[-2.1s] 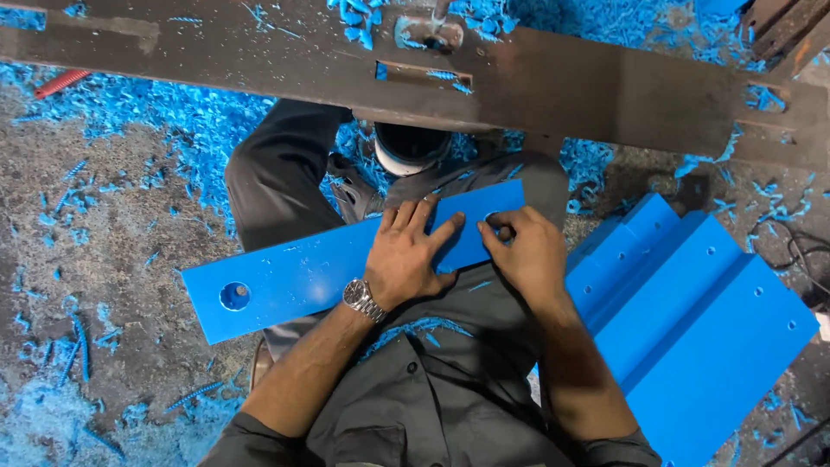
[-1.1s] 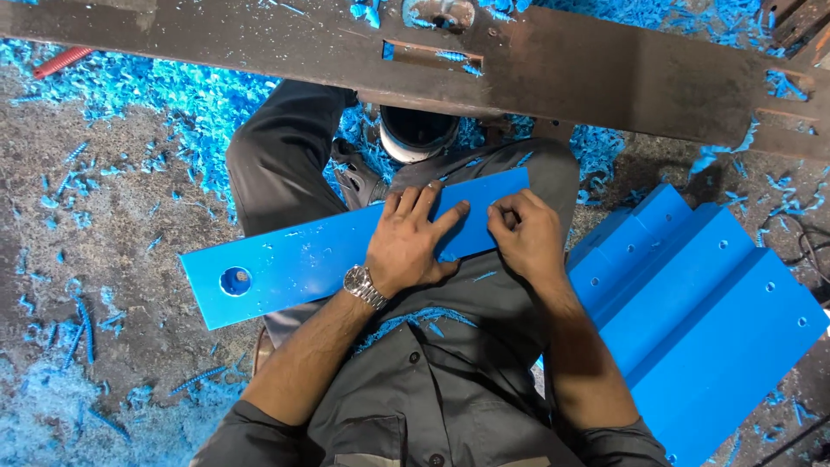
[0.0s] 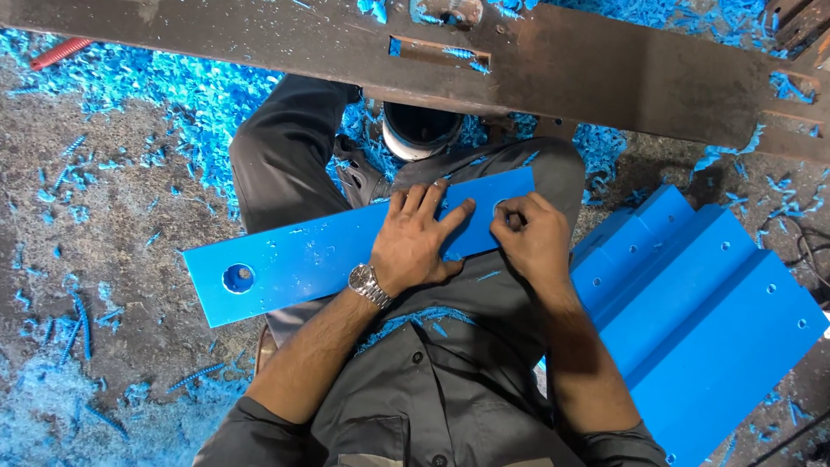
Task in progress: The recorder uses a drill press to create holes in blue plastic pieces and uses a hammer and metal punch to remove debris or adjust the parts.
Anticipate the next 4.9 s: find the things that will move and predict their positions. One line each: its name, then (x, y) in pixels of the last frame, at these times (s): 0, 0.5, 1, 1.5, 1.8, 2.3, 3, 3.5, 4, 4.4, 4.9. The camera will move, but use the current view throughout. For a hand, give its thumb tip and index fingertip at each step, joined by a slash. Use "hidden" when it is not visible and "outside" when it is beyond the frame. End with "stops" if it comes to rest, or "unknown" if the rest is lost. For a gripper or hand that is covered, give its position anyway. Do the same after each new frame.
small metal deburring blade: (514, 221) (562, 220) (512, 221) (511, 221) (511, 221) (512, 221) (511, 217) (514, 226) stops
right hand: (497, 212)/(501, 209) (545, 207)/(553, 207) (491, 218)/(498, 211) (582, 202)/(591, 205) (503, 229)/(501, 212) (502, 229)/(497, 216) (499, 227)/(503, 219) (506, 232)/(507, 220) (497, 229)/(503, 221) (495, 195)/(502, 186) (507, 237)/(503, 220)

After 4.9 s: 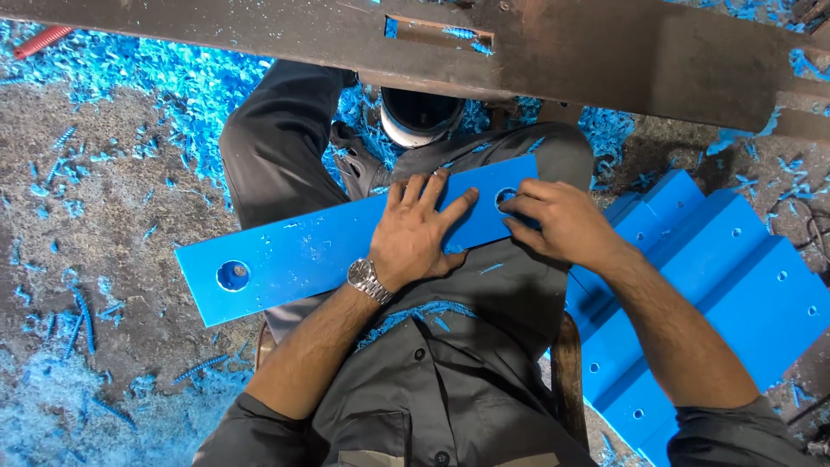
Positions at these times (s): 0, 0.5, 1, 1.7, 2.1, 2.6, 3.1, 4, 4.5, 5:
blue plastic plate with two holes: (359, 239) (271, 272) outside (38, 275) (28, 228) (23, 245) (13, 229) stops
left hand: (460, 257)/(475, 190) (406, 271)/(412, 193) (196, 298)/(120, 252) (184, 268)/(136, 245) (173, 239)/(142, 201) (151, 245)/(127, 219) (213, 177)/(209, 195) (291, 214)/(287, 198) (271, 344)/(271, 345) (251, 226)/(231, 210)
right hand: (509, 228)/(504, 211) (519, 203)/(526, 196) (438, 194)/(445, 188) (213, 262)/(198, 244) (200, 257)/(189, 242) (199, 257)/(193, 244) (205, 257)/(196, 244) (212, 255)/(197, 243) (206, 254)/(204, 240) (214, 254)/(199, 243)

